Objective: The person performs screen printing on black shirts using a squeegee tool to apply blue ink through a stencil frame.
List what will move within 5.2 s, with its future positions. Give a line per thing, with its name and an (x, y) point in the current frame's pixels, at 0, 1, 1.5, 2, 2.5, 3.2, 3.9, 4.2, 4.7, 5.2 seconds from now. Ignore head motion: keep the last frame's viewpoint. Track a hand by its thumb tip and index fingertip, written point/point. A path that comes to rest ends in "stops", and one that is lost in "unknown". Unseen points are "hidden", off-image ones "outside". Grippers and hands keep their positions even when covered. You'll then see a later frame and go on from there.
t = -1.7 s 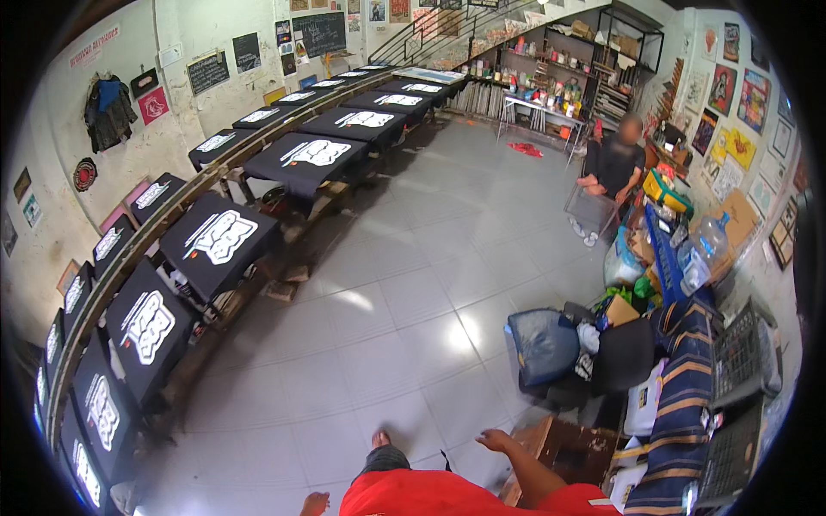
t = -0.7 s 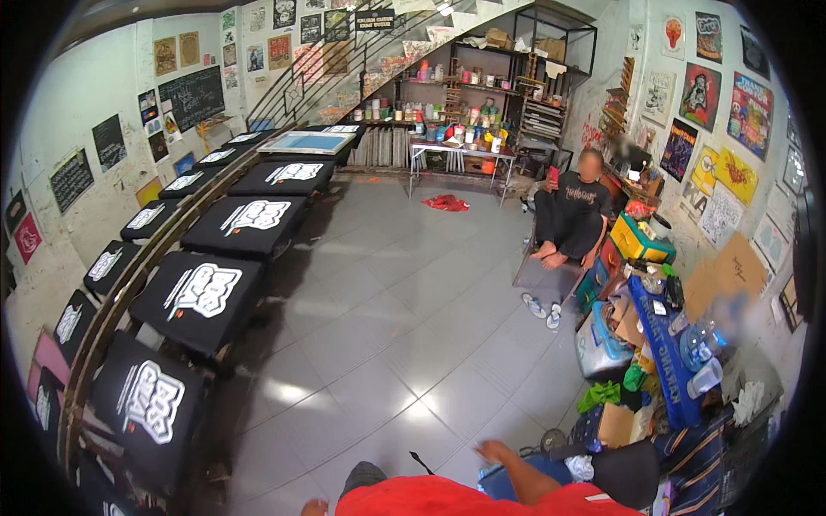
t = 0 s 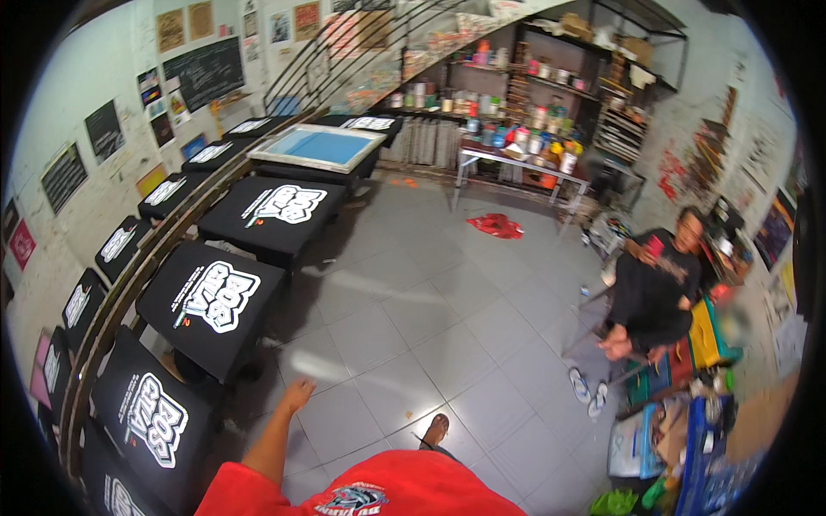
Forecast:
screen printing frame with blue mesh: (318, 147) (318, 147) (333, 150) (327, 152) (326, 148) (341, 143) (338, 135) (338, 134) (338, 138) (375, 104)
left hand: (312, 387)/(309, 388) (336, 185)/(327, 190) (325, 187)/(324, 196) (317, 193)/(322, 203) (310, 195)/(319, 201) (337, 197)/(348, 201) (330, 189)/(338, 197) (334, 186)/(340, 197) (336, 191)/(336, 202) (422, 119)/(420, 120)
right hand: (491, 512)/outside (462, 208)/(460, 215) (381, 138)/(380, 141) (365, 142)/(366, 147) (363, 132)/(363, 140) (375, 140)/(373, 146) (373, 135)/(371, 144) (374, 134)/(372, 144) (373, 143)/(372, 146) (434, 159)/(432, 161)

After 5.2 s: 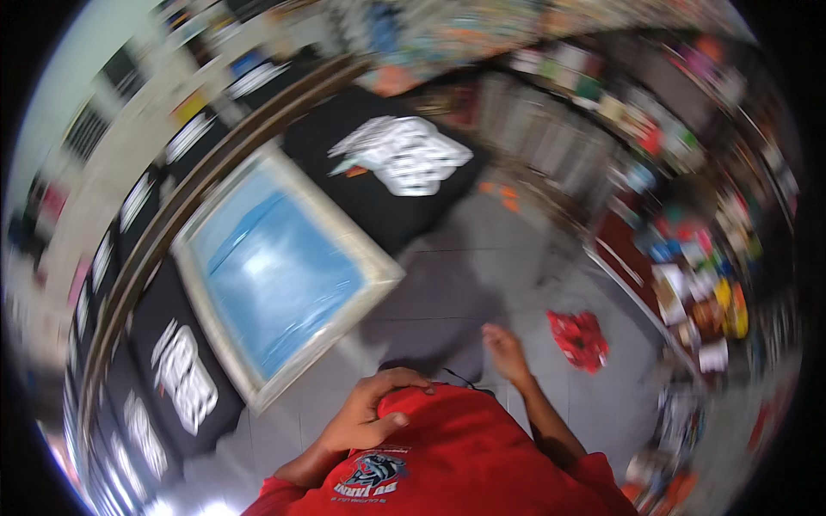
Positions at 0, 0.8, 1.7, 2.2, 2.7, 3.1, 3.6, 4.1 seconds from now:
left hand: (407, 414)/(419, 382) (660, 396)/(662, 395) (713, 408)/(708, 408) (736, 407)/(734, 408) (748, 424)/(746, 423) (749, 426)/(746, 426) (748, 428)/(744, 428) (745, 430)/(741, 430)
right hand: (487, 338)/(486, 330) (551, 464)/(542, 466) unknown

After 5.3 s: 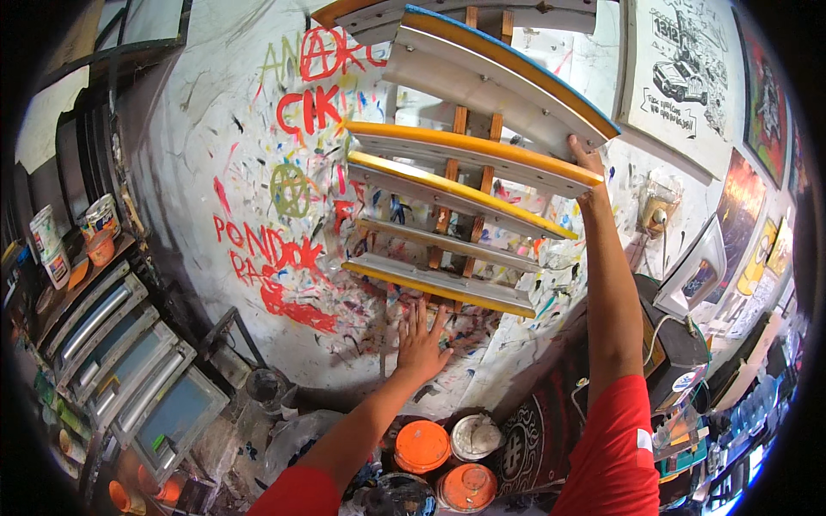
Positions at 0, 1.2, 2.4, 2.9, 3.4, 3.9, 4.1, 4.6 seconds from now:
aluminium squeegee with blue-edged yellow blade: (501, 84) (525, 52) hidden hidden hidden hidden hidden hidden
right hand: (569, 136)/(569, 123) (652, 147)/(635, 136) unknown

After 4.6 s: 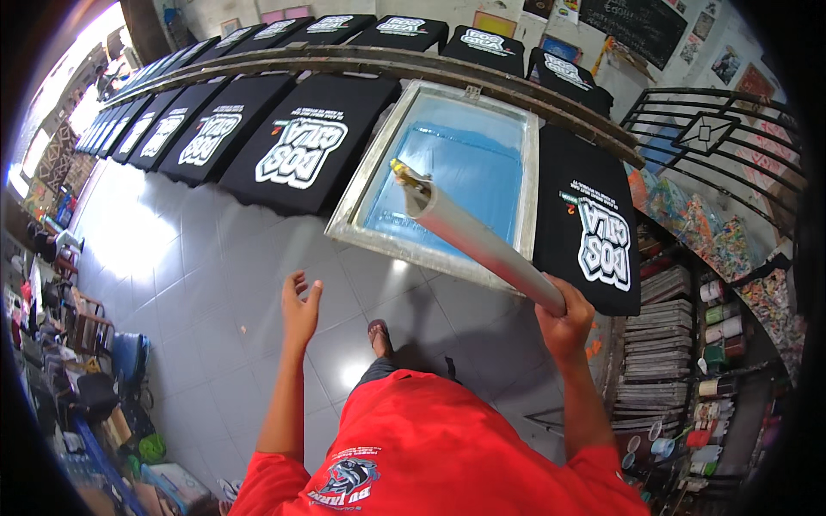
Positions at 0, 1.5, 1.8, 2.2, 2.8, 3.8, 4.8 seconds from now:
aluminium squeegee with blue-edged yellow blade: (475, 239) (450, 183) (459, 140) (474, 133) (465, 167) (435, 252) (475, 140)
left hand: (316, 282)/(303, 273) (389, 168)/(391, 130) (412, 130)/(414, 121) (425, 121)/(427, 114) (410, 155)/(413, 149) (370, 244)/(381, 228) (422, 130)/(425, 123)
right hand: (542, 299)/(549, 278) (512, 205)/(510, 188) (514, 163)/(513, 151) (525, 151)/(524, 142) (515, 183)/(515, 176) (508, 280)/(505, 265) (520, 160)/(525, 156)

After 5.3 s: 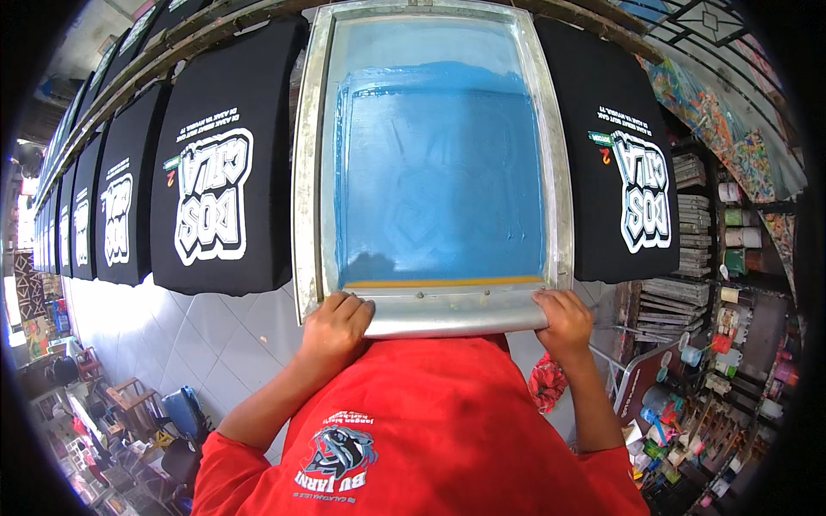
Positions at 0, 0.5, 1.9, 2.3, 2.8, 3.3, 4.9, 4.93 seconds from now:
screen printing frame with blue mesh: (434, 152) (434, 152) (434, 152) (434, 152) (433, 152) (275, 168) (232, 172) (234, 173)
aluminium squeegee with blue-edged yellow blade: (448, 308) (441, 203) (448, 261) (304, 269) stops
left hand: (359, 324)/(367, 305) (360, 210)/(366, 189) (378, 328)/(380, 305) (346, 303)/(322, 282) (297, 261)/(294, 275) (176, 315)/(185, 312) (148, 274)/(155, 277) (147, 273)/(154, 275)
right hand: (540, 312)/(538, 294) (536, 196)/(532, 178) (526, 312)/(535, 293) (552, 301)/(568, 280) (580, 255)/(564, 257) (431, 299)/(432, 296) (312, 285)/(320, 284) (314, 285)/(321, 284)

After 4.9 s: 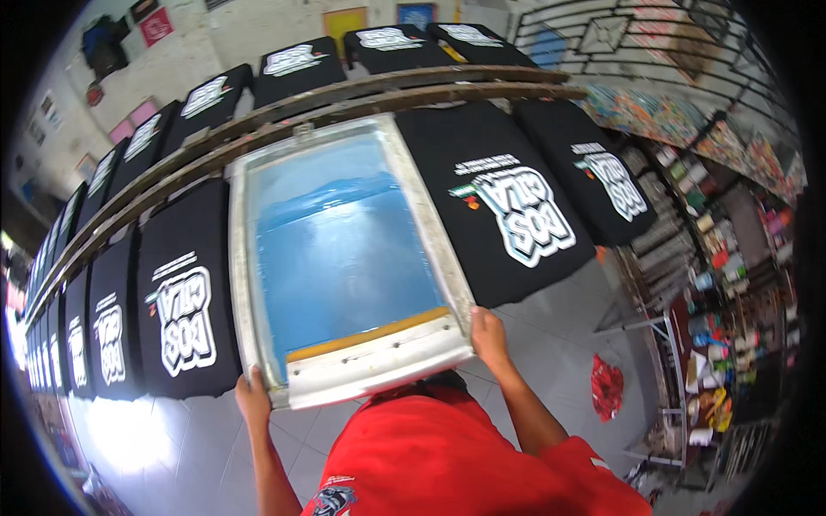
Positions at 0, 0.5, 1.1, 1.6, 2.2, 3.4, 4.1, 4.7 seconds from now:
left hand: (254, 368)/(255, 374) (261, 365)/(262, 374) (256, 365)/(256, 378) (254, 363)/(254, 371) (233, 373)/(226, 373) (421, 416)/(423, 421) (438, 412)/(439, 417) (436, 416)/(437, 421)
right hand: (476, 308)/(470, 314) (482, 301)/(477, 311) (471, 298)/(467, 310) (471, 302)/(464, 310) (456, 319)/(452, 323) (553, 337)/(554, 342) (555, 331)/(554, 333) (548, 331)/(547, 333)

